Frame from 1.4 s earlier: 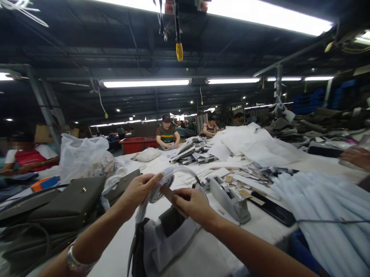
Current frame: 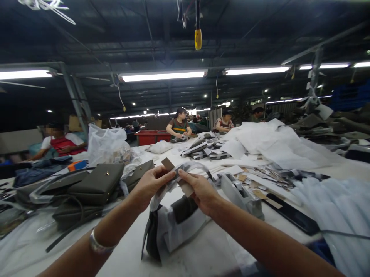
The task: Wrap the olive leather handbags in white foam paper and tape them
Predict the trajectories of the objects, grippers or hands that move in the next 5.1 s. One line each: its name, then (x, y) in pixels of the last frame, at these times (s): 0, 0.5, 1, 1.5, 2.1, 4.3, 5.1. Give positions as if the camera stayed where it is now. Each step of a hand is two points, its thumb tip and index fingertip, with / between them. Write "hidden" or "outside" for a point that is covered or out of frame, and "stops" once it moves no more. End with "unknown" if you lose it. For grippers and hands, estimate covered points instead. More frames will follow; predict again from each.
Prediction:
olive handbag wrapped in white foam paper: (176, 219) (178, 221) (180, 222) (182, 220) (191, 219) hidden (170, 222)
left hand: (178, 172)/(176, 174) (177, 173)/(173, 175) (181, 177)/(177, 176) (181, 175)/(177, 181) (167, 190)/(176, 172) unknown
right hand: (179, 169)/(175, 175) (182, 178)/(177, 177) (184, 174)/(177, 179) (185, 174)/(181, 184) (182, 172)/(177, 177) (259, 205)/(258, 210) (177, 178)/(179, 188)

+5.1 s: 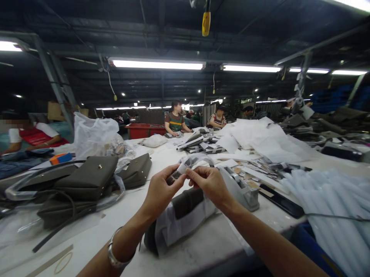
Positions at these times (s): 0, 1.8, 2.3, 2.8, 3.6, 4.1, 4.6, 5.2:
olive handbag wrapped in white foam paper: (182, 213) hidden hidden (181, 215) hidden hidden (186, 193) (186, 193)
brown and white cardboard strip: (183, 168) hidden hidden (169, 158) hidden hidden hidden hidden
small brown hang tag with string: hidden hidden hidden hidden hidden hidden (237, 159) (228, 165)
right hand: (187, 169)/(188, 179) (266, 165)/(266, 165) (261, 169)/(264, 170) (230, 162)/(226, 160) (225, 168)/(222, 165) (231, 167)/(231, 166) (237, 147)/(236, 148) (230, 161)/(222, 155)

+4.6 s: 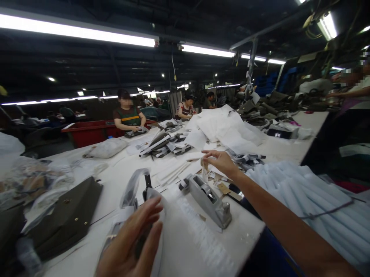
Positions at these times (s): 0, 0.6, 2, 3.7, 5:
olive handbag wrapped in white foam paper: (147, 227) (147, 227) (147, 227) (147, 227) (143, 260)
small brown hang tag with string: (205, 174) (184, 211) (158, 226) outside outside
left hand: (158, 220)/(151, 201) (183, 211)/(181, 206) (160, 241)/(169, 227) unknown
right hand: (204, 158)/(203, 159) (191, 229)/(181, 201) outside/(157, 234) outside outside

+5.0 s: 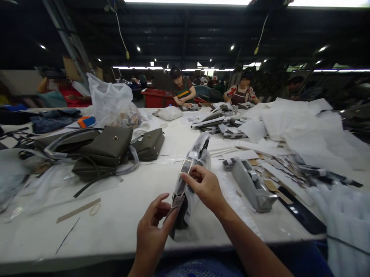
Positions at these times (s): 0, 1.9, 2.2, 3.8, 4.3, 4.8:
olive handbag wrapped in white foam paper: (190, 189) (174, 129) (178, 131) stops
olive handbag wrapped in white foam paper: (209, 120) (209, 120) (209, 120) (208, 120) (209, 119) (210, 111)
small brown hang tag with string: (172, 213) hidden hidden (167, 124) stops
left hand: (175, 209)/(165, 195) (171, 122)/(166, 118) (188, 143)/(188, 138) (216, 125)/(217, 118) (214, 125)/(217, 119) (213, 118)/(217, 112)

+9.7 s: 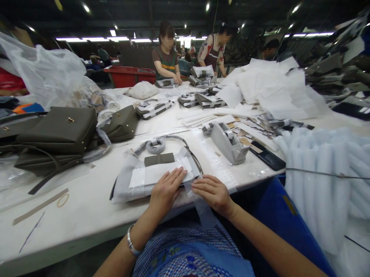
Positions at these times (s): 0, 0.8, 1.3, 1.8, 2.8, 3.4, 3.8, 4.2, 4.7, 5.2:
strip of clear tape: (205, 215) (205, 215) (205, 215) (205, 215) (201, 217) (188, 174) (185, 172) stops
left hand: (176, 186)/(186, 171) (178, 184)/(189, 173) (177, 186)/(187, 171) (187, 180)/(189, 170) (186, 182)/(189, 172) (183, 184)/(187, 176) (179, 181)/(183, 178) (178, 182)/(185, 170) stops
right hand: (198, 191)/(191, 190) (184, 155)/(180, 156) (191, 181)/(182, 167) (192, 181)/(187, 165) (207, 218)/(195, 214) (191, 168)/(183, 168) (180, 167)/(181, 163) (176, 159)/(176, 152) (232, 134)/(235, 138) (235, 132)/(236, 137)

